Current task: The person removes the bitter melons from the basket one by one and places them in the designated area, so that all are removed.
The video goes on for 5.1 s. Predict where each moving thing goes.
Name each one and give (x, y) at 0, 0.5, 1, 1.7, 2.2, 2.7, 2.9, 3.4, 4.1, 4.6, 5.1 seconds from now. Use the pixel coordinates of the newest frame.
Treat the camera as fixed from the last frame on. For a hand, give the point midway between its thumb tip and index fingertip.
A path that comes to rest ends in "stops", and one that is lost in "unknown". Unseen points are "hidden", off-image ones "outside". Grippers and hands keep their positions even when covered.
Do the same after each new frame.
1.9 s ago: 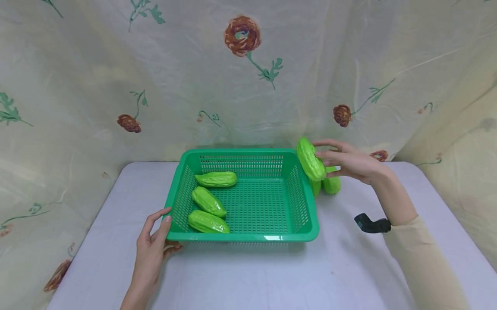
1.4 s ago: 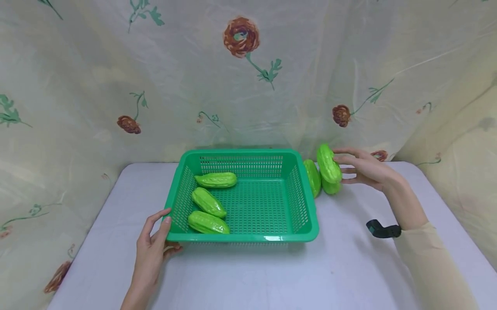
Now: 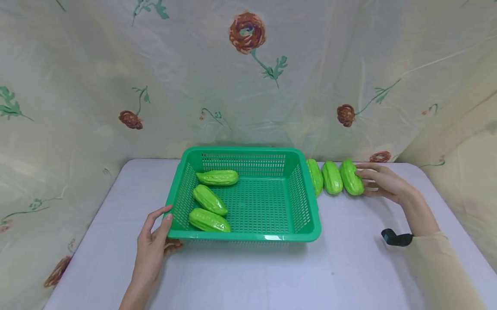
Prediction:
right hand: (353, 168) (353, 168) (354, 168) (341, 155) (314, 155) (286, 160) (276, 160) (254, 165) (225, 173) (221, 178) (217, 188)

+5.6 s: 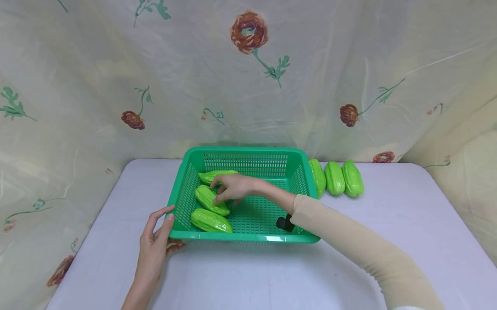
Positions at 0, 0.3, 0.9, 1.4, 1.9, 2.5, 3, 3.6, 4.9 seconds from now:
green bitter melon: (211, 200) (212, 200) (213, 199) (211, 192) (213, 184) (228, 172) (253, 159) (289, 157) (348, 154)
right hand: (220, 193) (220, 194) (221, 191) (221, 184) (224, 178) (240, 167) (264, 155) (298, 153) (354, 153)

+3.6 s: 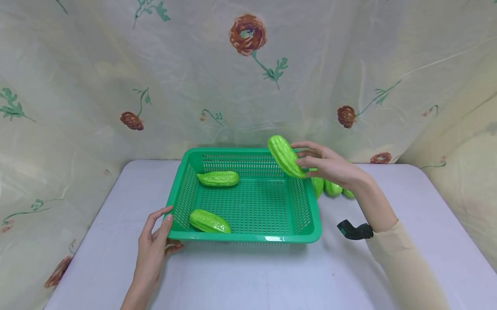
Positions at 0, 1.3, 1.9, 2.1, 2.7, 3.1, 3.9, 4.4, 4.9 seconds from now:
green bitter melon: (287, 158) (346, 155) (358, 162) (362, 164) (367, 176) stops
right hand: (296, 154) (352, 154) (362, 160) (365, 162) (371, 173) (372, 174) (371, 174) (381, 165) (373, 153)

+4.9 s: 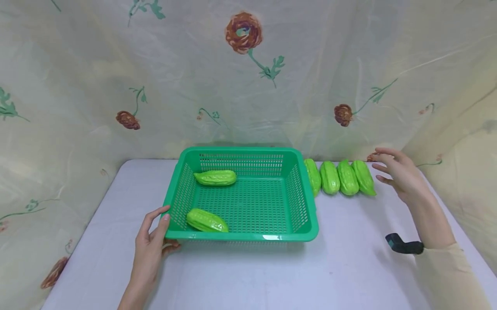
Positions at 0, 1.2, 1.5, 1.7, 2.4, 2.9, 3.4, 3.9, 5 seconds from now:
green bitter melon: (207, 221) (207, 221) (207, 221) (207, 221) (207, 221) (207, 221) (207, 222) (207, 222) (212, 202)
right hand: (370, 152) (276, 149) (253, 154) (243, 157) (222, 176) (214, 201) (211, 211) (211, 212) (216, 192)

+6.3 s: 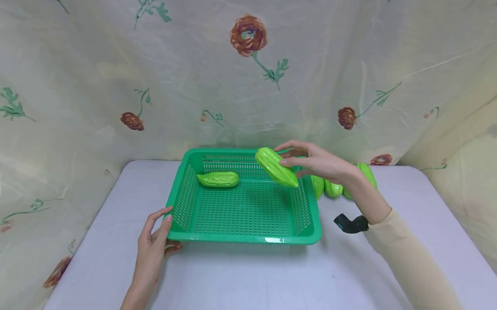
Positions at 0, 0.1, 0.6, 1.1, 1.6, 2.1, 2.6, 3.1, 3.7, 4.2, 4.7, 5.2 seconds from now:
green bitter melon: (276, 167) (283, 167) (313, 163) (344, 165) (371, 166) (385, 170) (384, 179) (383, 180) stops
right hand: (282, 157) (288, 156) (317, 154) (348, 157) (375, 159) (387, 164) (383, 171) (383, 171) (389, 166) (365, 149) (335, 143) (303, 145)

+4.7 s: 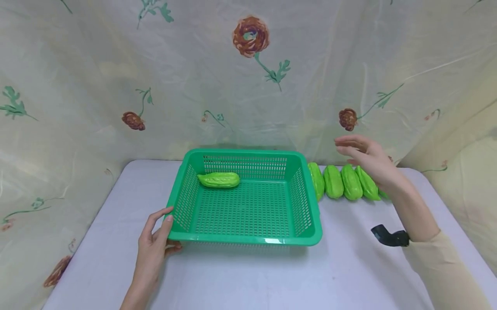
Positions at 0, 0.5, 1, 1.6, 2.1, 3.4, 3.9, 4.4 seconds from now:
green bitter melon: (220, 180) (220, 180) (220, 180) (220, 180) (220, 180) (216, 183) (215, 182) (218, 166)
right hand: (336, 144) (304, 146) (273, 147) (243, 153) (233, 165) (226, 177) (224, 175) (231, 162)

